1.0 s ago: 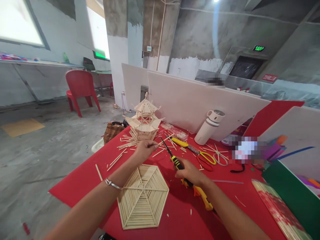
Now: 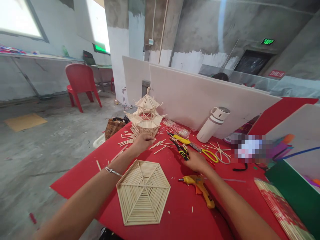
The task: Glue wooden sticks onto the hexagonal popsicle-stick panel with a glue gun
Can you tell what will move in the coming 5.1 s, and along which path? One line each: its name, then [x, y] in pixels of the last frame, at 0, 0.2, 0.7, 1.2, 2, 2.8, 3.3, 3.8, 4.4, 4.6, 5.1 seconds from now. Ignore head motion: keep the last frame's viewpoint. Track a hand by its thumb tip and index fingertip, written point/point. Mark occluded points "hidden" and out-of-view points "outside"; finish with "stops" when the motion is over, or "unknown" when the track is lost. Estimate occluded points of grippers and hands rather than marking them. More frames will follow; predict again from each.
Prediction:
black and yellow pliers: [182, 151] [183, 153] [187, 156] stops
yellow glue gun: [197, 183] [197, 183] [197, 183] [197, 183] [197, 183] [197, 183] [197, 183] [197, 182] [162, 149] [153, 147] [150, 146]
thin wooden stick: [154, 140] [153, 145] [158, 148] [157, 147] [162, 146] [155, 151] [155, 148] [148, 151] [136, 149] [137, 150] [138, 153]
left hand: [157, 141]/[157, 143] [154, 147]/[156, 146] [155, 150]/[156, 151] [156, 149]/[159, 150] [166, 150]/[164, 149] [162, 144]/[159, 144] [158, 152]/[158, 150] [153, 149]/[151, 149] [141, 146]/[142, 146] [141, 149]/[142, 149] [143, 151]/[143, 152]
right hand: [182, 161]/[182, 155] [184, 162]/[186, 150] [161, 149]/[158, 148] [161, 148]/[159, 149] [165, 145]/[165, 146] [163, 148]/[164, 151] [199, 152]/[198, 151] [200, 193]/[206, 189] [172, 159]/[170, 152] [162, 157]/[161, 148] [156, 153]/[157, 151]

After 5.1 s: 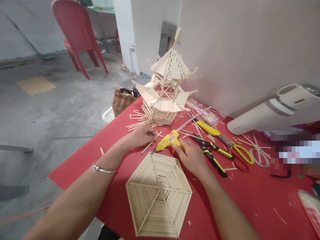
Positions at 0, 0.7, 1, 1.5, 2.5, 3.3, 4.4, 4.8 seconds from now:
yellow glue gun: [170, 140] [170, 140] [170, 141] [170, 141] [196, 158] [182, 174] [181, 171] [174, 176]
right hand: [175, 145]/[175, 140] [174, 146]/[174, 139] [174, 146]/[174, 140] [172, 147]/[175, 140] [194, 162]/[204, 161] [187, 178]/[188, 172] [183, 178]/[183, 177] [184, 183]/[180, 171]

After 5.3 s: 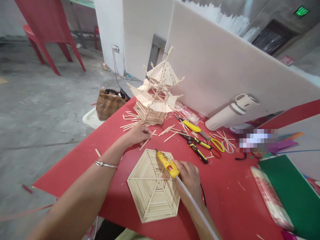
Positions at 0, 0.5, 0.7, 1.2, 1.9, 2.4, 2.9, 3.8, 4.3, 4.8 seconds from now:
yellow glue gun: [169, 165] [172, 164] [172, 163] [172, 163] [178, 165] [176, 164] [175, 164] [166, 163] [175, 165] [182, 167]
right hand: [177, 171]/[173, 162] [180, 168]/[175, 160] [179, 167]/[175, 160] [179, 166]/[175, 156] [185, 168]/[181, 159] [183, 167]/[179, 158] [181, 167]/[178, 158] [172, 166]/[170, 158] [182, 168]/[179, 161] [191, 171]/[185, 163]

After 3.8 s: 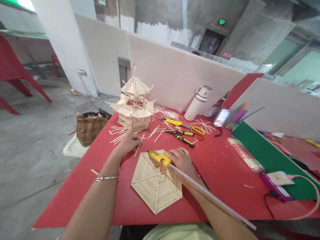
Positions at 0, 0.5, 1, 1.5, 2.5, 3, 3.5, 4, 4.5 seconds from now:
yellow glue gun: [161, 159] [169, 158] [175, 157] [175, 157] [175, 157] [176, 154] [177, 152] stops
right hand: [166, 159]/[163, 154] [175, 158]/[171, 154] [183, 158]/[176, 153] [183, 158]/[177, 153] [183, 158]/[177, 154] [179, 157]/[177, 154] [179, 157]/[177, 156] [178, 156]/[180, 163] [178, 156]/[180, 164]

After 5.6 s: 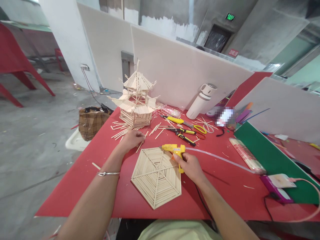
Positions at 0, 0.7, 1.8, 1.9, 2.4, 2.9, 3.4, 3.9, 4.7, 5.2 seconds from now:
yellow glue gun: [176, 151] [173, 152] [168, 142] [166, 141] [158, 140] [158, 140] [158, 140] [159, 140] [163, 140] [167, 140]
right hand: [174, 155]/[176, 162] [171, 157]/[174, 163] [166, 148]/[171, 151] [162, 150]/[169, 147] [161, 146]/[163, 143] [162, 146]/[164, 143] [163, 146]/[163, 144] [164, 146]/[165, 143] [168, 146]/[169, 144] [171, 145]/[171, 144]

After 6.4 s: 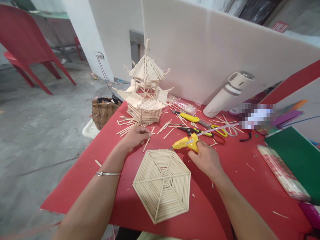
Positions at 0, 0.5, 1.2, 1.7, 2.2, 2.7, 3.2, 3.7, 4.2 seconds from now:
yellow glue gun: [189, 143] [193, 144] [190, 144] [183, 143] [214, 153] [218, 158] [223, 164] stops
thin wooden stick: [149, 139] [149, 140] [149, 140] [148, 140] [148, 139] [161, 145] [161, 147] [160, 149] [159, 150]
left hand: [154, 136]/[151, 137] [154, 136]/[151, 138] [154, 136]/[152, 138] [154, 136]/[151, 138] [155, 135]/[152, 136] [164, 144]/[166, 146] [165, 146]/[165, 149] [163, 148]/[162, 150] [160, 149]/[160, 151]
right hand: [193, 150]/[194, 148] [196, 151]/[199, 150] [194, 151]/[195, 149] [187, 149]/[189, 148] [215, 158]/[215, 164] [204, 149]/[199, 148] [173, 144]/[174, 146] [172, 146]/[172, 149] [171, 148]/[170, 149]

